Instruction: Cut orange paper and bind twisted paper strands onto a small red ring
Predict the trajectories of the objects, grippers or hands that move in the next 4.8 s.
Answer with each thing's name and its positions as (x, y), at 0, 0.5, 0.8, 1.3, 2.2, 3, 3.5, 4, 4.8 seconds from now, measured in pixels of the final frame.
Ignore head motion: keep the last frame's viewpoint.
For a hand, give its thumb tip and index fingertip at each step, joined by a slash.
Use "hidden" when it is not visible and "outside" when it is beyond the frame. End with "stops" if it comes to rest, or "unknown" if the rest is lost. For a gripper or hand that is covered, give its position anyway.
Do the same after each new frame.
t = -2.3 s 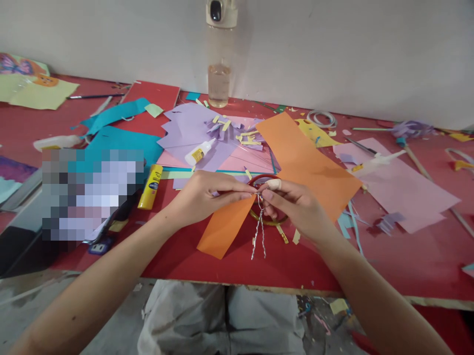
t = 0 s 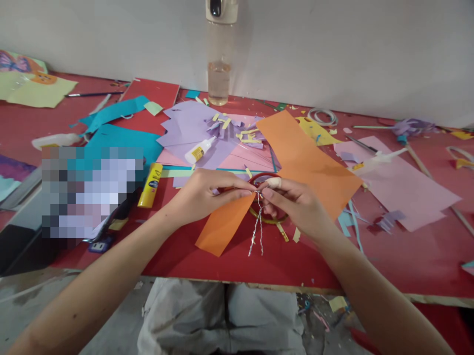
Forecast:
orange paper strip: (223, 224) (227, 224) (226, 222) (224, 220) (228, 223) (230, 223) (231, 221) (234, 227) (236, 224)

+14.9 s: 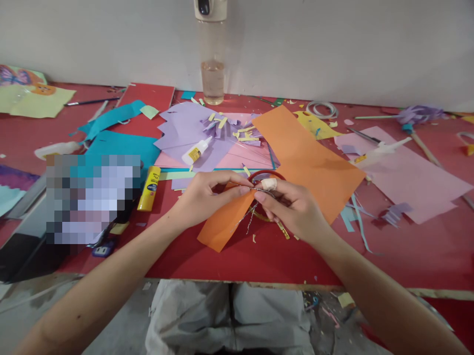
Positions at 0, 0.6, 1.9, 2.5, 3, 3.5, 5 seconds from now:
right hand: (255, 193)/(254, 199) (255, 193)/(254, 201) (254, 194)/(255, 202) (254, 194)/(257, 202) (254, 195)/(257, 204) (254, 195)/(260, 205) (253, 196)/(265, 208)

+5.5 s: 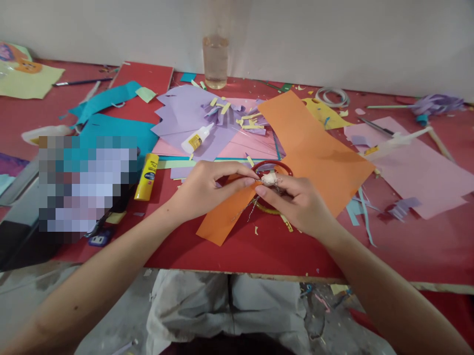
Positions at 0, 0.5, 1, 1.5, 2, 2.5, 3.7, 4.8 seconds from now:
orange paper strip: (224, 214) (223, 214) (223, 214) (223, 215) (223, 213) (229, 215) (232, 219) (239, 208)
left hand: (255, 181)/(258, 181) (254, 181)/(258, 181) (255, 182)/(258, 182) (253, 181)/(258, 182) (253, 181)/(258, 183) (256, 182)/(261, 181) (252, 181)/(266, 181) (252, 180)/(264, 171)
right hand: (256, 188)/(265, 200) (256, 189)/(265, 200) (256, 188)/(266, 200) (256, 189)/(264, 199) (256, 189)/(266, 202) (263, 184)/(283, 203) (265, 180)/(288, 202) (271, 174)/(286, 200)

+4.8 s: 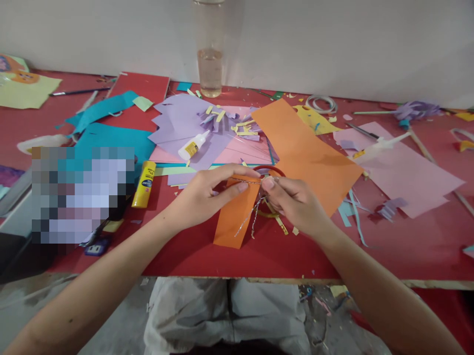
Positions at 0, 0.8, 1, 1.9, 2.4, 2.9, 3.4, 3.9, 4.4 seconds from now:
right hand: (265, 180)/(280, 204) (264, 182)/(280, 207) (263, 183)/(277, 206) (261, 186)/(260, 185) (260, 186)/(260, 186) (261, 186)/(257, 183) stops

